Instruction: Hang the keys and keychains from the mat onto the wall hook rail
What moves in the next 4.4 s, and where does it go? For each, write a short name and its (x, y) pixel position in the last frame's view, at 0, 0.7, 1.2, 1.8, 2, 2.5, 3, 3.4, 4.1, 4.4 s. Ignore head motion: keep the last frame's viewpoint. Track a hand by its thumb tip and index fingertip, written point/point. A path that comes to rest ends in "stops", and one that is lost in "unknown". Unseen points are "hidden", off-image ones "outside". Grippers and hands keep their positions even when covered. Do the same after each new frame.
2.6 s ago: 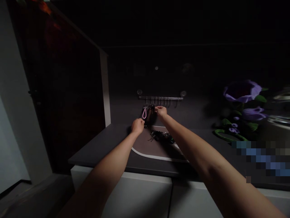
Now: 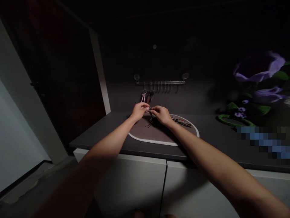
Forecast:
small metal key bunch: (150, 111) (152, 108) (156, 97) (154, 93) stops
left hand: (149, 109)/(149, 107) (149, 105)/(150, 104) (146, 111)/(148, 112) (146, 112)/(147, 114) (146, 112)/(147, 114) (146, 113)/(148, 113) (147, 112)/(149, 112) (149, 115)/(151, 114) (149, 119)/(149, 120) (148, 114)/(148, 116)
right hand: (151, 111)/(150, 110) (153, 105)/(154, 106) (157, 93)/(158, 94) (156, 90)/(155, 90) (156, 90)/(155, 91) (156, 92)/(156, 92) unknown

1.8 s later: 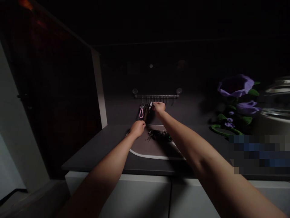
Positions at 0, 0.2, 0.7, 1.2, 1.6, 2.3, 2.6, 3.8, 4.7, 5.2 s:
silver keys on a ring: hidden hidden hidden hidden hidden (151, 134) (151, 134) (148, 124) (150, 121) (153, 124)
left hand: (144, 125)/(146, 126) (144, 125)/(146, 126) (145, 126)/(146, 126) (145, 125)/(147, 125) (148, 128)/(150, 127) (148, 131)/(148, 133) (146, 127)/(146, 129) (144, 113)/(145, 119) (143, 117)/(145, 120) (149, 122)/(150, 122)

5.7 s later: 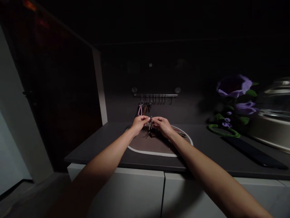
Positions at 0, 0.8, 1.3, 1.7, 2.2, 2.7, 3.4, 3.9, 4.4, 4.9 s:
silver keys on a ring: (150, 123) (153, 108) stops
left hand: (151, 118)/(150, 119) (148, 119)/(148, 120) (147, 120)/(148, 121) (147, 120)/(147, 121) (147, 120)/(148, 121) (150, 124)/(152, 123) (153, 124)/(154, 125) (158, 130)/(154, 129) (156, 128)/(154, 130) (155, 121)/(154, 123)
right hand: (152, 118)/(152, 119) (155, 102)/(156, 104) (156, 101)/(155, 101) (155, 103)/(156, 104) (155, 107)/(156, 105) (156, 114)/(157, 112) (162, 125)/(161, 123) (163, 125)/(160, 123) stops

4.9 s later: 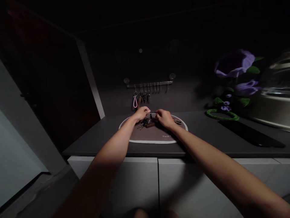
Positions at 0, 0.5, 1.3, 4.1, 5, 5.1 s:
dark keys on a ring: (150, 116) (154, 111) (156, 111) (150, 96) stops
left hand: (150, 111)/(149, 113) (153, 107)/(151, 108) (156, 108)/(154, 108) (144, 107)/(145, 107) (150, 120)/(151, 120) (150, 122)/(151, 120)
right hand: (158, 114)/(154, 113) (157, 110)/(154, 108) (157, 108)/(157, 109) (154, 91)/(155, 92) (156, 113)/(156, 114) (156, 114)/(155, 115)

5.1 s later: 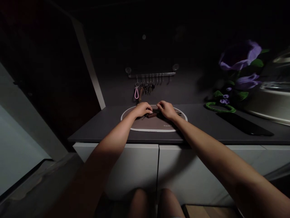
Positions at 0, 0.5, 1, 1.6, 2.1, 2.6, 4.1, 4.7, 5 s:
keys with brown leather fob: (151, 114) (150, 114) (148, 111) (148, 106) (149, 106) (152, 105) (161, 90) (159, 89) (159, 90)
left hand: (152, 112)/(153, 111) (149, 107)/(150, 108) (148, 102)/(148, 103) (148, 97)/(148, 98) (151, 96)/(149, 97) (149, 98)/(148, 98) (146, 96)/(146, 99) stops
right hand: (158, 105)/(157, 106) (156, 106)/(155, 107) (156, 106)/(155, 106) (153, 105)/(152, 105) (151, 105)/(151, 104) (155, 100)/(154, 100) (161, 80)/(162, 81) stops

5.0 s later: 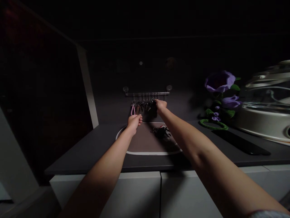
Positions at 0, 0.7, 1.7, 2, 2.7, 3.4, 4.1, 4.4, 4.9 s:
left hand: (142, 115)/(142, 117) (145, 116)/(144, 119) (151, 122)/(150, 122) (156, 120)/(156, 120) (159, 125)/(158, 125) (159, 128)/(158, 127) (154, 130)/(155, 129) (152, 127)/(153, 127) (150, 121)/(152, 121)
right hand: (155, 99)/(155, 100) (153, 102)/(155, 104) (164, 116)/(164, 115) (167, 115)/(167, 117) (167, 119)/(165, 119) (166, 120)/(164, 120) (164, 122)/(162, 122) stops

